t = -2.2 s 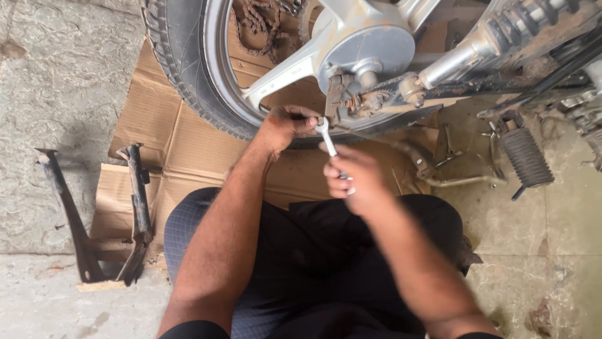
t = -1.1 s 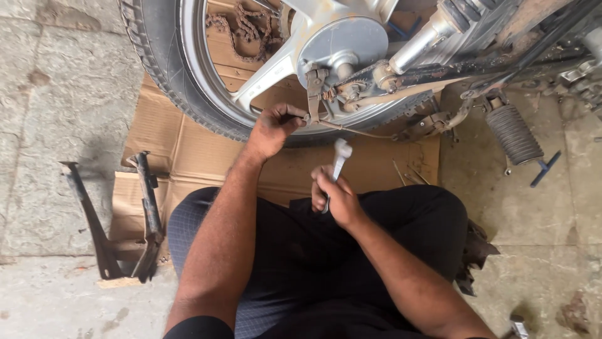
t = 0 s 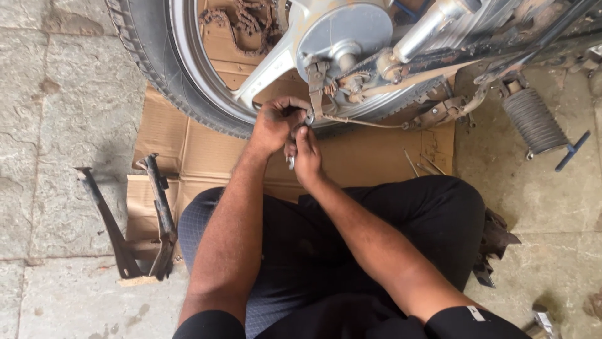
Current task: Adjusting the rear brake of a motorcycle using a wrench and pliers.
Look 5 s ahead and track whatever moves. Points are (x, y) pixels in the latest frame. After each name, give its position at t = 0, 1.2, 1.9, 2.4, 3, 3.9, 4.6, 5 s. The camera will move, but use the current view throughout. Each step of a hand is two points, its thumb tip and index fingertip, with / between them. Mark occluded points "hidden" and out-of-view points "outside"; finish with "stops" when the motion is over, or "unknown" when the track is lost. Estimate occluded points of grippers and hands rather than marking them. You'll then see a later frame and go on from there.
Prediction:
silver open-end wrench: (299, 140) (306, 147) (337, 115) (305, 143) (270, 147) (291, 140) (296, 148) (312, 148)
rusty locking pliers: (438, 114) (438, 114) (438, 114) (438, 114) (440, 107) (424, 104) (421, 103) (437, 108)
left hand: (305, 114)/(308, 110) (307, 116)/(311, 109) (309, 125)/(310, 115) (302, 122)/(299, 115) (280, 132)/(285, 130) (293, 139)/(287, 111) (299, 141)/(286, 116) (320, 173)/(306, 144)
right hand: (304, 129)/(294, 134) (311, 130)/(300, 137) (349, 121)/(343, 121) (296, 150)/(301, 127) (455, 85)/(447, 83) (446, 90)/(435, 87) (443, 86)/(433, 82) (455, 83)/(446, 75)

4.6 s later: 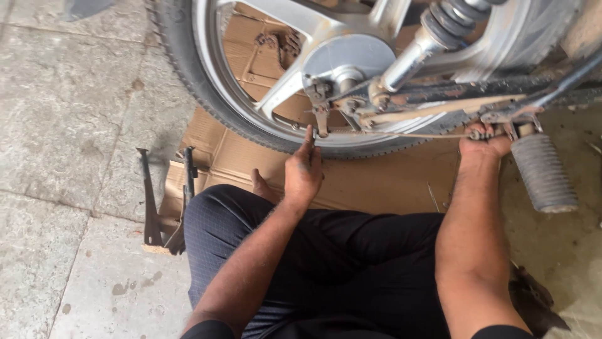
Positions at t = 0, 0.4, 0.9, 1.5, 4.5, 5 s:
silver open-end wrench: (312, 153) (329, 157) (302, 168) (323, 151) (325, 142) (318, 147)
rusty locking pliers: (480, 135) (500, 142) (476, 119) (476, 140) hidden (469, 135)
left hand: (316, 147)/(309, 125) (335, 182)/(323, 152) (308, 170)/(301, 148) (330, 146)/(330, 143) (328, 143)/(324, 126) (321, 138)/(316, 118)
right hand: (516, 119)/(501, 114) (533, 117)/(520, 107) (518, 104)/(506, 99) (500, 128)/(491, 127) unknown

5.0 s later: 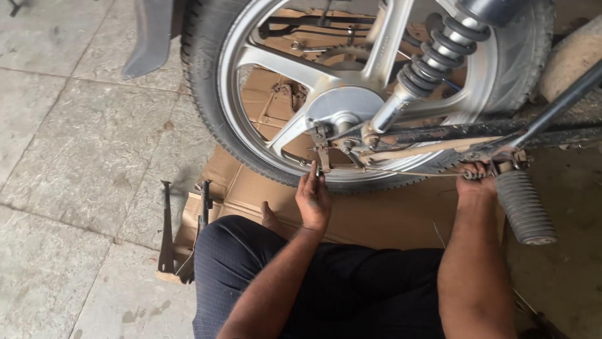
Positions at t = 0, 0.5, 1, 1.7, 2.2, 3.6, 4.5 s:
silver open-end wrench: (317, 186) (320, 187) (326, 189) (317, 167) (310, 155) (307, 186) (319, 189)
left hand: (321, 177)/(315, 159) (327, 185)/(319, 171) (339, 205)/(330, 187) (306, 155)/(301, 122) (275, 124)/(274, 105) (303, 197)/(312, 169) (324, 194)/(317, 169)
right hand: (501, 156)/(492, 156) (499, 159)/(493, 161) (493, 165)/(489, 169) (500, 165)/(492, 164) (486, 173)/(483, 168) (492, 163)/(484, 164) (490, 164)/(484, 166)

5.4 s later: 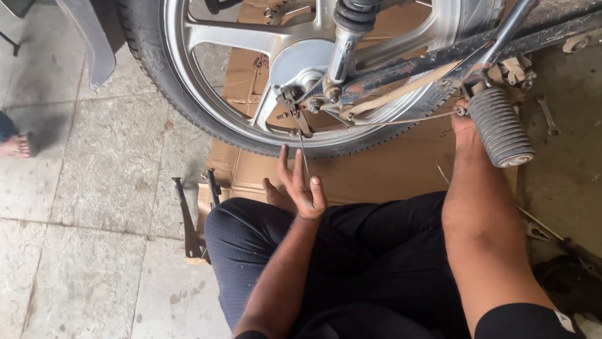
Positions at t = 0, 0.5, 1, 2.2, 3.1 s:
silver open-end wrench: (305, 158) (270, 134) (281, 143) (282, 168) (300, 148)
rusty locking pliers: (461, 111) (454, 123) (460, 117) stops
left hand: (314, 177)/(296, 152) (212, 101)/(212, 89) (260, 124)/(271, 122) (294, 169)/(285, 152) (303, 142)/(295, 125)
right hand: (491, 89)/(482, 91) (485, 94)/(479, 94) (492, 93)/(482, 92) (487, 98)/(478, 100) (477, 93)/(475, 96)

